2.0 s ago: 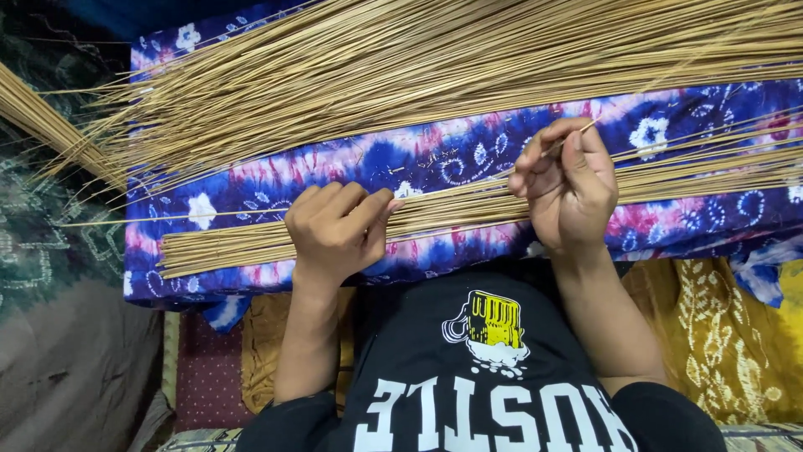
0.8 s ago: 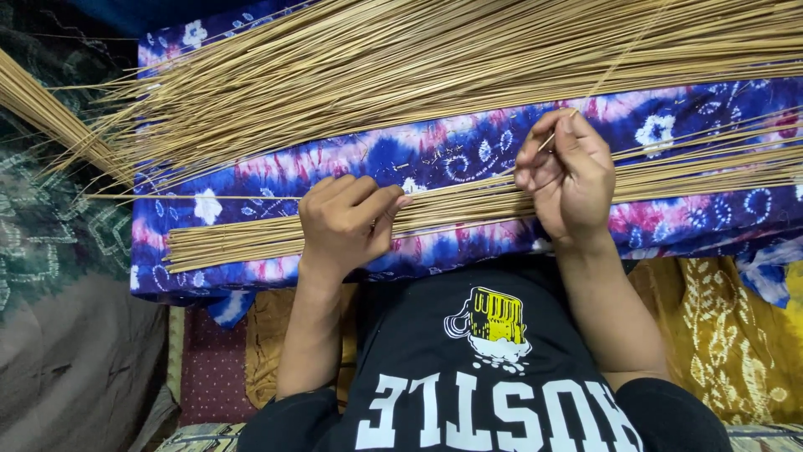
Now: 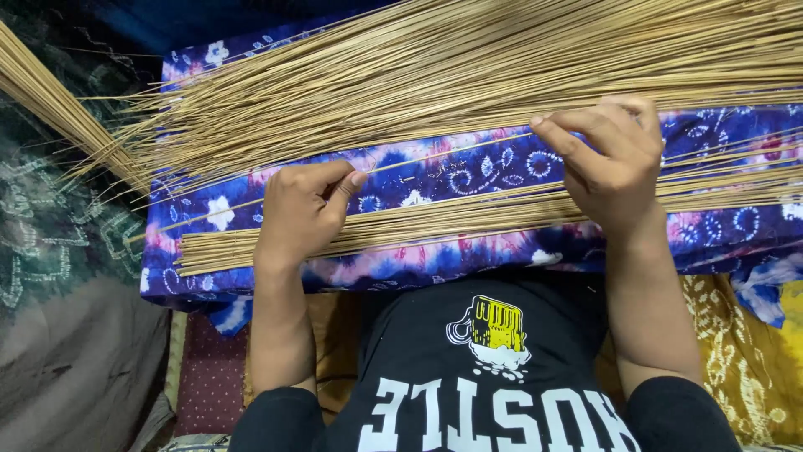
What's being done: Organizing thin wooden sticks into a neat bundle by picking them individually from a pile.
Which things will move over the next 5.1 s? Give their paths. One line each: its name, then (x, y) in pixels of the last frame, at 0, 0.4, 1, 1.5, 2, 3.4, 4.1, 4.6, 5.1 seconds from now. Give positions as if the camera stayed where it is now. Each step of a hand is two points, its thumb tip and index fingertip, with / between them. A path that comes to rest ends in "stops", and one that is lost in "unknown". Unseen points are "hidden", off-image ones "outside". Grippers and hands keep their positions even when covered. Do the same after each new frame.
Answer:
thin wooden stick: (470, 146) (463, 102) (459, 82) (456, 96) (457, 99) (468, 7) (459, 86) (453, 117) (455, 111)
left hand: (361, 173)/(347, 202) (346, 121)/(341, 127) (348, 104)/(346, 106) (362, 112)/(361, 110) (369, 115)/(360, 120) (178, 107)/(178, 108) (315, 112)/(307, 110) (415, 123)/(405, 115) (362, 127)/(364, 125)
right hand: (573, 123)/(534, 122) (549, 98)/(565, 99) (535, 67)/(554, 79) (497, 86)/(510, 90) (498, 89)/(521, 96) (761, 18)/(757, 27) (542, 80)/(563, 88) (463, 111)/(496, 121) (497, 101)/(530, 107)

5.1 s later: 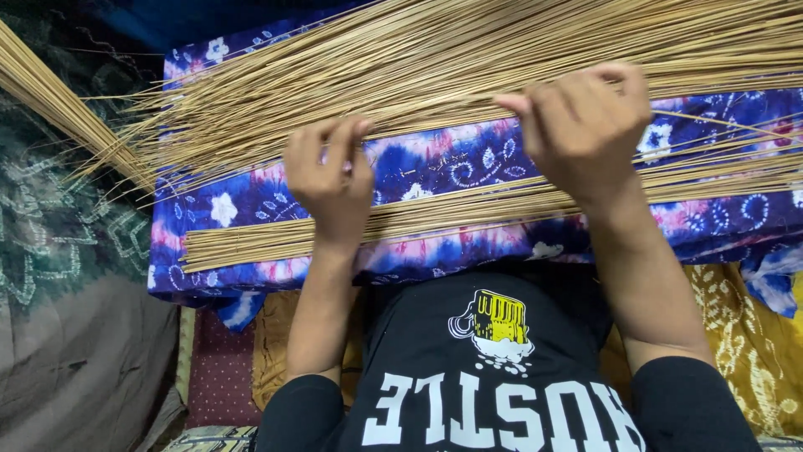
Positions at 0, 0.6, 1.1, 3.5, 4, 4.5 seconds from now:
thin wooden stick: (452, 102) (469, 57) (460, 102) (425, 44) (416, 40) (420, 45)
left hand: (359, 120)/(361, 118) (264, 119)/(263, 120) (324, 130)/(331, 124) (194, 158)/(208, 160) (207, 160)/(219, 164) (186, 176)/(204, 173)
right hand: (495, 90)/(528, 96) (656, 52)/(668, 78) (530, 102)/(542, 111) unknown

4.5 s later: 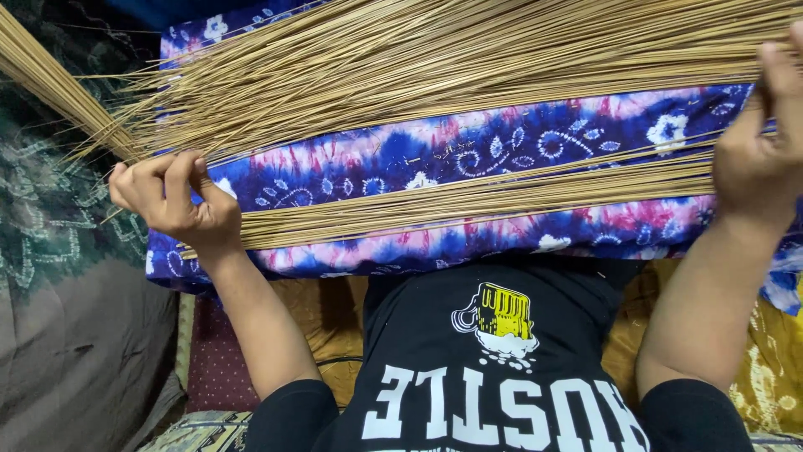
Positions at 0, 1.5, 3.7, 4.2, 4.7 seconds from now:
thin wooden stick: (433, 25) (527, 123) (422, 25) (423, 18) (421, 10)
left hand: (186, 160)/(204, 157) (305, 157)/(313, 167) (191, 184)/(206, 190) (202, 179)/(214, 185) (215, 179)/(227, 185)
right hand: (764, 79)/(768, 43) (439, 126)/(453, 128) unknown

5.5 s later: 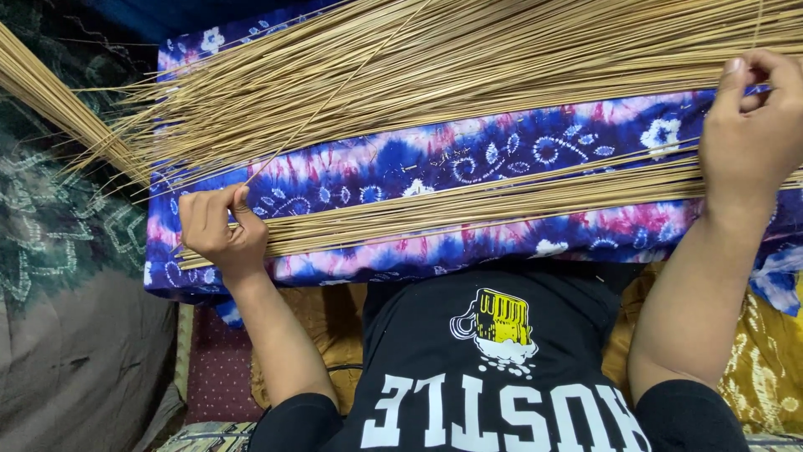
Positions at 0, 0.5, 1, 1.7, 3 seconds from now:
thin wooden stick: (420, 10) (436, 8) (570, 88) (620, 118) (467, 154)
left hand: (235, 184)/(246, 191) (240, 183)/(250, 190) (344, 181)/(347, 186) (387, 196)/(387, 199) (283, 193)/(311, 187)
right hand: (742, 59)/(739, 60) (702, 73)/(788, 24) (459, 201)/(489, 116) (478, 173)/(470, 166) (579, 133)/(570, 133)

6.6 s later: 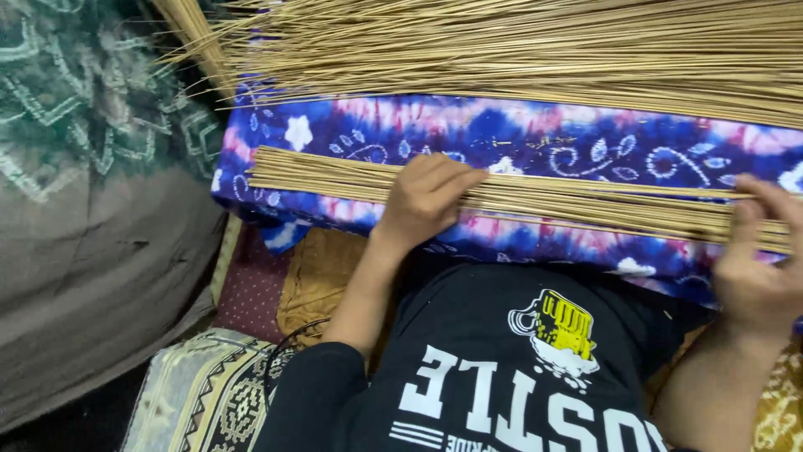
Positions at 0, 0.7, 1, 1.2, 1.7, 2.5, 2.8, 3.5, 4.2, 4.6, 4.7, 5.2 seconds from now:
narrow bundle of wooden sticks: (571, 202) (556, 195) (561, 197) (562, 202) (564, 202) (590, 202) stops
left hand: (460, 174)/(483, 174) (434, 174)/(432, 164) (472, 205)/(460, 167) (478, 211)/(465, 173) (474, 203)/(463, 181) (489, 157)/(473, 112) (544, 70)/(527, 31) (508, 40)/(518, 32) (516, 24)/(523, 20) outside outside outside
right hand: (747, 198)/(743, 187) (635, 199)/(639, 196) (598, 234)/(623, 182) (599, 227)/(613, 191) (606, 218)/(606, 198) (635, 195)/(640, 153) (705, 32)/outside (725, 15)/(712, 4) unknown

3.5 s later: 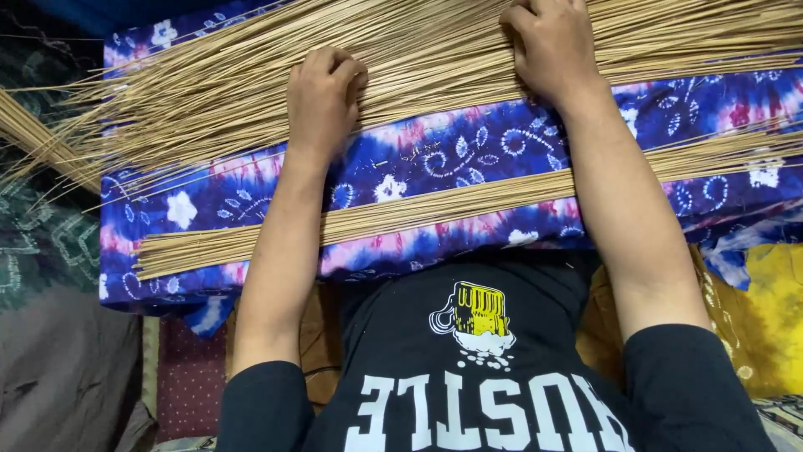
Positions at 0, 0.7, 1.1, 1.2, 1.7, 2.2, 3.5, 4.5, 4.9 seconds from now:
thin wooden stick: hidden hidden outside outside outside (393, 85) (517, 12) (489, 38) (481, 52)
left hand: (357, 82)/(362, 74) (355, 68)/(359, 64) (302, 44)/(317, 34) (288, 37)/(299, 28) (257, 33)/(252, 9) (394, 97)/(409, 103) (411, 101)/(417, 76) (404, 91)/(403, 89) (409, 93)/(392, 101)

